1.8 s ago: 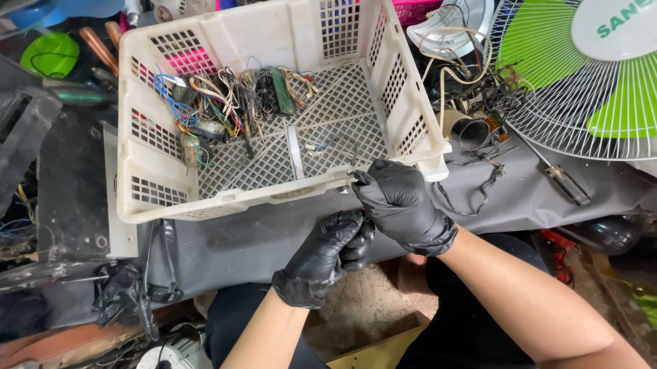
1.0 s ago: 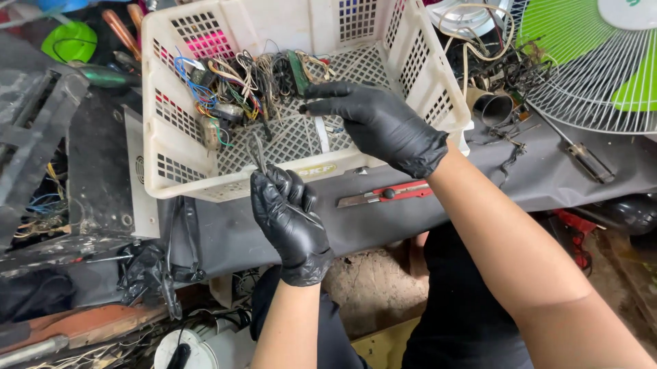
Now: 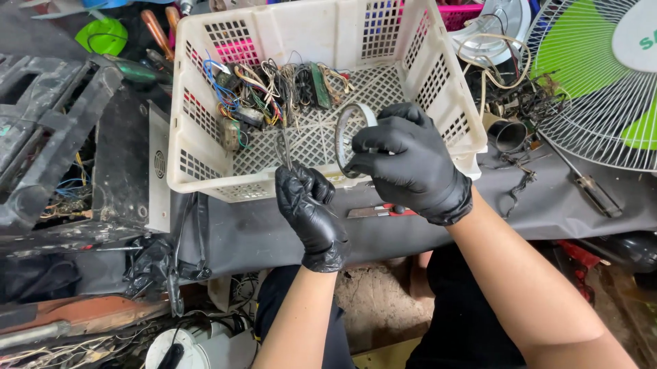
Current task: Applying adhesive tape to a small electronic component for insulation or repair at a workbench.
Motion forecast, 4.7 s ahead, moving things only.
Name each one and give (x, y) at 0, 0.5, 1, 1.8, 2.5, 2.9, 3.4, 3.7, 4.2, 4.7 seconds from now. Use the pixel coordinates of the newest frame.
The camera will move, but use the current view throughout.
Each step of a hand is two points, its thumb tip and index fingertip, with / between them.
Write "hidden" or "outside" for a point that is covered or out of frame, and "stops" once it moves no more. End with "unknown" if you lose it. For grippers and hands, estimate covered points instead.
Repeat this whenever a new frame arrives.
roll of clear adhesive tape: (355, 138) (350, 130) (350, 138) (343, 135) (339, 142) (345, 135) (340, 142) (336, 144) (341, 130) (347, 132)
small looped bundle of grey wire: (284, 152) (302, 148) (327, 146) (348, 153) (341, 159) (350, 150) (346, 159) (337, 159) (336, 158) (363, 168)
left hand: (294, 168)/(307, 187) (311, 171)/(322, 176) (325, 178)/(324, 166) (342, 176)/(332, 162) (333, 188)/(333, 174) (340, 183)/(341, 166) (340, 177)/(344, 184) (327, 178)/(337, 187) (332, 171)/(342, 193) (350, 174)/(351, 195)
right hand: (364, 152)/(351, 170) (365, 136)/(364, 134) (358, 154)/(368, 148) (344, 155)/(365, 155) (338, 161)/(359, 160) (344, 154)/(364, 153) (338, 165)/(359, 162) (341, 162)/(355, 161) (349, 155)/(352, 149) (357, 153)/(362, 145)

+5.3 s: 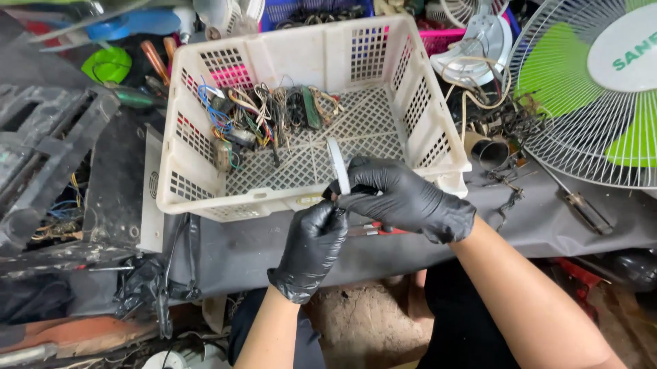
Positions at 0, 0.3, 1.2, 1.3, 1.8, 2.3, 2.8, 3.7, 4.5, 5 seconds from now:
roll of clear adhesive tape: (338, 167) (338, 154) (341, 154) (341, 152) (342, 153) (342, 163) (335, 160) (355, 173) (346, 202) (349, 194)
small looped bundle of grey wire: (335, 200) (339, 188) (343, 199) (344, 198) (342, 195) (353, 202) (345, 198) (330, 194) (314, 177) (335, 184)
left hand: (344, 211)/(346, 220) (343, 196)/(348, 199) (339, 193)/(351, 216) (338, 192)/(352, 216) (339, 195)/(349, 212) (356, 211)/(357, 225) (342, 204)/(343, 225) (321, 194)/(339, 205) (295, 199)/(314, 210) (316, 197)/(336, 215)
right hand: (338, 207)/(344, 207) (337, 184)/(342, 193) (336, 181)/(334, 178) (337, 181)/(335, 176) (335, 178)/(335, 175) (344, 179)/(360, 186) (340, 178)/(357, 187) (354, 176)/(348, 175) (329, 203)/(333, 203) (335, 186)/(325, 178)

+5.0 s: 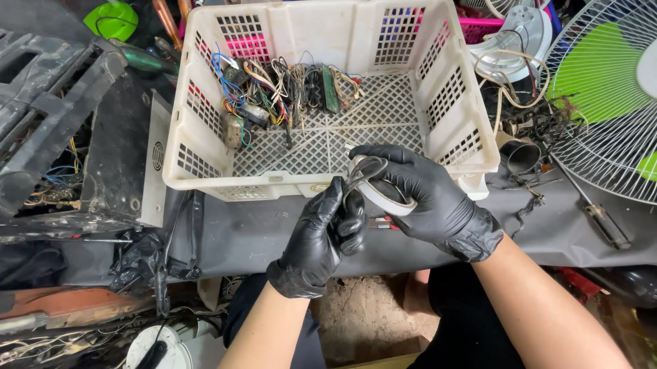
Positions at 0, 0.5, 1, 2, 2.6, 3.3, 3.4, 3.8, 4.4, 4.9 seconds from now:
roll of clear adhesive tape: (383, 188) (378, 194) (371, 190) (371, 170) (421, 133) (431, 189) hidden hidden hidden hidden
small looped bundle of grey wire: (362, 174) (352, 182) (336, 190) (348, 205) (367, 208) (374, 225) (374, 228) (380, 233) (395, 225) (361, 220)
left hand: (340, 187)/(360, 208) (344, 198)/(334, 187) (339, 204)/(330, 193) (347, 208)/(339, 194) (360, 208)/(353, 197) (360, 220)/(356, 216) (361, 224)/(361, 216) (382, 233)/(375, 225) (354, 225)/(339, 196) (369, 217)/(322, 174)
right hand: (368, 178)/(357, 168) (373, 193)/(355, 170) (386, 198)/(354, 178) (378, 165)/(382, 144) (447, 101)/(444, 93) (424, 161)/(420, 161) (411, 189)/(394, 191) (395, 248)/(397, 257) (404, 233)/(414, 254) (376, 214)/(375, 226)

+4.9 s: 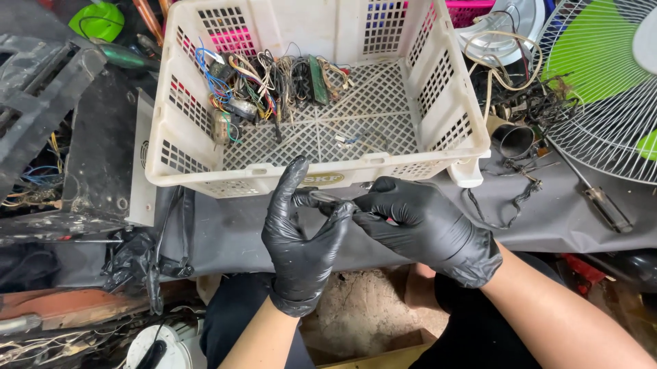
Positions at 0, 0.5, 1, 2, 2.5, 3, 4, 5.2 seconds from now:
roll of clear adhesive tape: hidden (393, 177) (393, 176) (357, 191) (363, 188) (375, 140) (347, 194) (350, 206)
small looped bundle of grey wire: (344, 208) (332, 221) (328, 222) (286, 58) (294, 68) (299, 77) stops
left hand: (354, 205)/(303, 162) (320, 201)/(310, 172) (319, 204)/(327, 177) (379, 205)/(390, 191) (403, 210)/(391, 208) (363, 190)/(360, 173) (379, 226)/(301, 159) (361, 221)/(333, 173)
right hand: (358, 200)/(357, 213) (341, 215)/(348, 220) (338, 215)/(344, 216) (286, 59)/(301, 79) (290, 54)/(313, 68) (399, 79)/(360, 61) (413, 185)/(406, 176) (373, 236)/(360, 225)

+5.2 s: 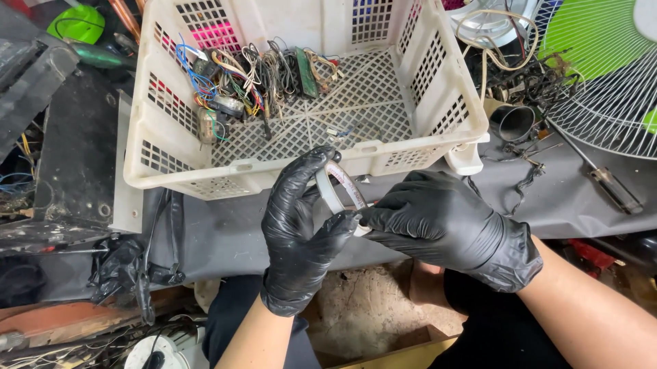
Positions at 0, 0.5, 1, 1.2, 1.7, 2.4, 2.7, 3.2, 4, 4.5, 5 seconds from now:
roll of clear adhesive tape: (342, 197) (355, 205) (347, 228) (346, 227) (350, 221) (344, 214) (358, 196) (356, 198) (361, 196) (350, 200) (361, 192)
left hand: (354, 213)/(320, 161) (328, 194)/(327, 184) (332, 210)/(327, 206) (316, 205)/(317, 204) (355, 215)/(346, 225) (302, 190)/(322, 188) (370, 209)/(348, 152) (312, 181)/(363, 159) (347, 196)/(377, 162) (306, 183)/(370, 179) (359, 199)/(360, 150)
right hand: (368, 229)/(354, 218) (386, 236)/(377, 224) (383, 246)/(362, 235) (383, 243)/(365, 226) (381, 231)/(373, 214) (386, 244)/(377, 225) (380, 220)/(376, 221) (397, 208)/(381, 212) (391, 223)/(369, 207) (390, 229)/(383, 212) (387, 215)/(377, 204)

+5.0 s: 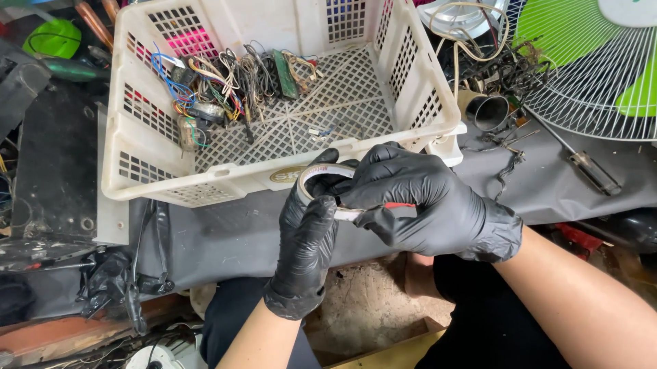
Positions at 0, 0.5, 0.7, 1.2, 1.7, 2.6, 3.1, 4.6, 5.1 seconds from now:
roll of clear adhesive tape: (333, 192) (325, 199) (320, 198) (331, 194) (329, 205) (328, 208) (331, 201) (328, 202) (334, 194)
left hand: (330, 199)/(333, 150) (280, 182)/(338, 166) (276, 171)/(362, 165) (360, 224)/(308, 151) (344, 238)/(332, 166) (340, 207)/(314, 157) (308, 195)/(319, 147) (335, 203)/(330, 160) (298, 192)/(333, 158)
right hand: (358, 213)/(347, 203) (368, 221)/(346, 212) (365, 225)/(348, 210) (367, 195)/(357, 180) (366, 197)/(354, 175) (365, 223)/(355, 219) (371, 202)/(355, 205) (357, 223)/(350, 220) (359, 213)/(355, 212)

